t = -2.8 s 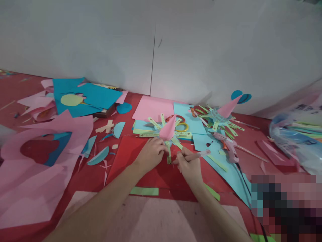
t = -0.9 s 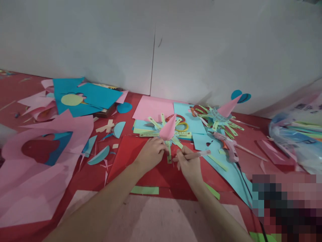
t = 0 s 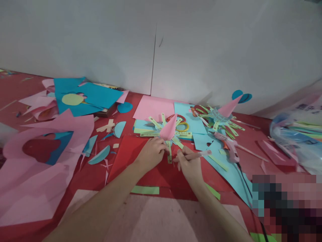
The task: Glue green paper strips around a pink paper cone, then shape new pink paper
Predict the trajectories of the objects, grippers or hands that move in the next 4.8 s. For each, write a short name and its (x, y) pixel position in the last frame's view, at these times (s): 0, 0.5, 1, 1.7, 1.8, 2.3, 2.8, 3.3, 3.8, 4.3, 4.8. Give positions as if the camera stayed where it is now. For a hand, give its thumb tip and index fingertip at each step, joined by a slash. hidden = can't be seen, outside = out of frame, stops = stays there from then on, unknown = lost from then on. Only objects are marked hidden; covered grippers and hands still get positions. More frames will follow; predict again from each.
pink pen: (194, 155) (194, 156) (194, 155) (196, 155) (203, 156) (194, 161) (192, 161) (188, 162) (191, 163) stops
left hand: (162, 148)/(169, 155) (161, 148)/(169, 155) (161, 148)/(168, 155) (161, 148)/(169, 155) (160, 147)/(169, 152) (158, 143)/(166, 142) (157, 142)/(165, 140) (155, 142)/(161, 132) (160, 144)/(166, 135) (163, 146)/(169, 138) (159, 144)/(168, 140)
right hand: (178, 150)/(184, 161) (178, 150)/(184, 160) (178, 150)/(183, 160) (183, 148)/(186, 159) (188, 145)/(187, 153) (187, 146)/(184, 142) (185, 146)/(182, 142) (180, 147)/(178, 142) (182, 148)/(180, 143) (177, 151)/(176, 146) (179, 149)/(178, 146)

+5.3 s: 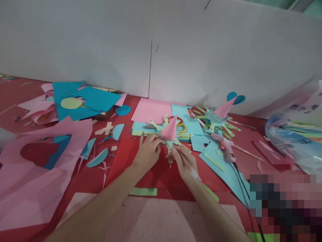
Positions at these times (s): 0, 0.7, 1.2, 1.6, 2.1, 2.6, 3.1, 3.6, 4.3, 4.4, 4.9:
pink pen: (188, 166) (189, 166) (198, 167) (192, 155) (187, 154) (188, 154) (188, 154) stops
left hand: (156, 146)/(163, 145) (156, 146)/(160, 154) (156, 146)/(163, 149) (157, 146)/(166, 148) (157, 146)/(165, 149) (158, 146)/(165, 149) (157, 147)/(165, 149) (158, 147)/(167, 149) stops
right hand: (174, 151)/(172, 152) (173, 151)/(171, 152) (184, 147)/(177, 149) (179, 145)/(182, 151) (175, 148)/(177, 150) (175, 147)/(178, 151) (175, 146)/(179, 151) (178, 146)/(181, 151) stops

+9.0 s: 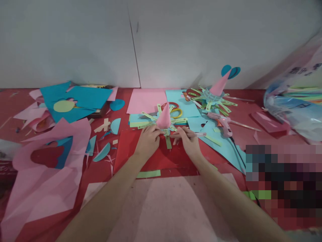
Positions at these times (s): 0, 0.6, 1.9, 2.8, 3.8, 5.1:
left hand: (156, 136)/(165, 134) (157, 136)/(165, 134) (157, 136)/(164, 140) (157, 136)/(165, 140) (157, 136)/(165, 141) (158, 138)/(165, 143)
right hand: (178, 128)/(177, 137) (176, 131)/(181, 140) (176, 132)/(181, 141) (177, 132)/(182, 141) (178, 133)/(182, 142) (175, 135)/(181, 144)

